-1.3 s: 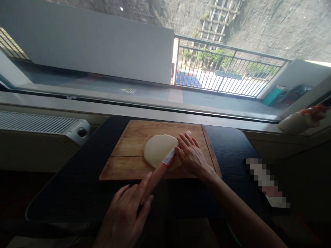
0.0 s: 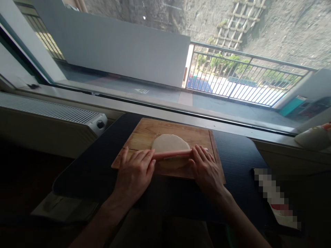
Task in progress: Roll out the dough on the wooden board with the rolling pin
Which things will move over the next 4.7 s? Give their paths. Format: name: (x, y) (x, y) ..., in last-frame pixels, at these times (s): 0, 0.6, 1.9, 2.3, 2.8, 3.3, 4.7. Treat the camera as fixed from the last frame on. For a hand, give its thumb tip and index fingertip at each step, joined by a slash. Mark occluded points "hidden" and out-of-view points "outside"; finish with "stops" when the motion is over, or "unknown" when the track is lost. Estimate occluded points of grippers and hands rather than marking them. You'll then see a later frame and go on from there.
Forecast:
wooden rolling pin: (170, 154) (174, 152) (178, 155) (181, 155) (170, 161) (163, 161) (165, 166)
left hand: (155, 161)/(157, 150) (169, 148)/(169, 139) (177, 142)/(179, 137) (190, 143)/(187, 143) (173, 152)/(175, 142) (169, 160)/(168, 143) (158, 208)/(166, 187)
right hand: (192, 160)/(192, 147) (193, 162)/(194, 149) (191, 190)/(184, 170) (196, 197)/(187, 180) (218, 184)/(217, 169) (196, 140)/(192, 133) (166, 141)/(165, 137)

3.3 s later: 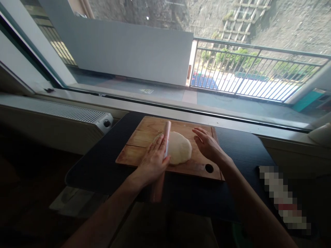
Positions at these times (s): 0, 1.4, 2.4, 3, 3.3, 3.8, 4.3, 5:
wooden rolling pin: (163, 157) (165, 161) (153, 158) (153, 157) (156, 156) (150, 154) (159, 159) (155, 154)
left hand: (169, 156)/(168, 139) (157, 201)/(165, 182) (148, 204)/(156, 183) (144, 199)/(151, 177) (146, 195)/(155, 179) (141, 186)/(141, 164) (149, 187)/(155, 167) (142, 170)/(143, 155)
right hand: (196, 136)/(192, 129) (167, 137)/(165, 134) (139, 133)/(140, 125) (146, 132)/(148, 124) (154, 133)/(157, 126) (137, 128)/(140, 125) (167, 136)/(163, 134) (172, 140)/(169, 135)

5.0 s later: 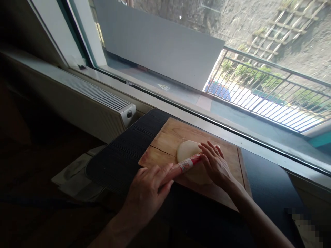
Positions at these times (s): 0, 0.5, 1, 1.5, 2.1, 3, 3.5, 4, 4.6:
wooden rolling pin: (184, 166) (177, 152) (178, 150) (187, 159) (186, 156) (194, 156) (188, 155) (189, 156) (197, 154)
left hand: (169, 181)/(173, 164) (162, 166)/(164, 153) (167, 163)/(166, 151) (171, 166)/(173, 153) (170, 167)/(171, 153) (181, 159)/(182, 148) (182, 165)/(182, 153) (186, 169)/(185, 156) (187, 156)/(190, 146)
right hand: (203, 155)/(198, 146) (187, 132)/(185, 130) (189, 130)/(187, 129) (212, 170)/(213, 153) (207, 151)/(203, 143) (217, 171)/(217, 157) (202, 141)/(196, 139) (198, 134)/(193, 134) (219, 164)/(218, 153)

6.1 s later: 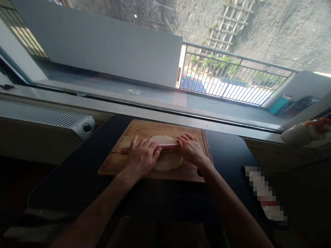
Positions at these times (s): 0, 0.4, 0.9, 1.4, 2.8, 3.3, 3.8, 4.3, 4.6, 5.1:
wooden rolling pin: (162, 147) (163, 150) (160, 151) (160, 155) (173, 149) (172, 153) (160, 155) (151, 155) (165, 151) (152, 150)
left hand: (160, 149)/(161, 142) (162, 150)/(163, 141) (161, 155)/(164, 145) (162, 161)/(164, 148) (185, 142)/(183, 143) (181, 155)/(182, 150) (162, 169)/(166, 150) (154, 157)/(154, 142) (169, 165)/(174, 151) (156, 158)/(163, 144)
right hand: (178, 141)/(175, 139) (180, 172)/(182, 155) (183, 143)/(180, 141) (181, 138)/(180, 139) (196, 174)/(195, 160) (211, 171)/(209, 161) (208, 174)/(208, 162) (182, 171)/(177, 160) (187, 177)/(182, 164) (184, 169)/(181, 157)

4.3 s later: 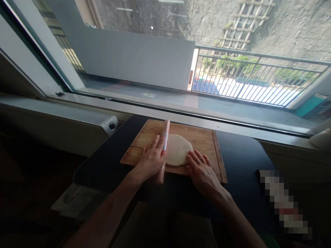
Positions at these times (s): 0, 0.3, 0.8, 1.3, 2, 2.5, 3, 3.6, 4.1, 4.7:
wooden rolling pin: (163, 150) (176, 147) (165, 146) (171, 145) (164, 144) (162, 146) (158, 144) (153, 151) (166, 155) (168, 155)
left hand: (166, 151)/(166, 139) (179, 161)/(184, 148) (168, 153)/(174, 141) (175, 154)/(179, 143) (165, 151)/(171, 139) (164, 151)/(170, 139) (160, 147)/(162, 136) (146, 170)/(147, 157) (162, 181)/(170, 173) (160, 185)/(168, 174)
right hand: (191, 166)/(187, 156) (196, 173)/(191, 160) (194, 165)/(191, 154) (191, 165)/(189, 153) (190, 175)/(189, 162) (178, 188)/(173, 177) (177, 186)/(171, 175) (151, 130)/(152, 129) (168, 133)/(168, 130) (177, 133)/(175, 130)

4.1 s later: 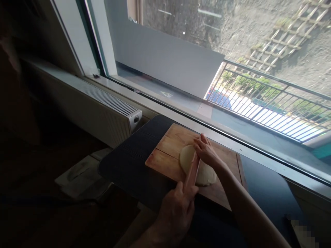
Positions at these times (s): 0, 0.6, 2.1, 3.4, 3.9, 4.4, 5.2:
wooden rolling pin: (194, 169) (196, 169) (196, 169) (197, 159) (190, 163) (198, 153) (195, 156)
left hand: (192, 199)/(199, 193) (188, 203)/(197, 192) (190, 197)/(192, 174) (185, 145)/(186, 142) (200, 163)/(200, 155) (214, 147)/(209, 139) (207, 148)/(202, 139)
right hand: (196, 145)/(195, 141) (206, 147)/(203, 142) (201, 153)/(199, 144) (197, 182)/(202, 159) (204, 200)/(205, 178) (217, 169)/(217, 160) (211, 169)/(213, 159)

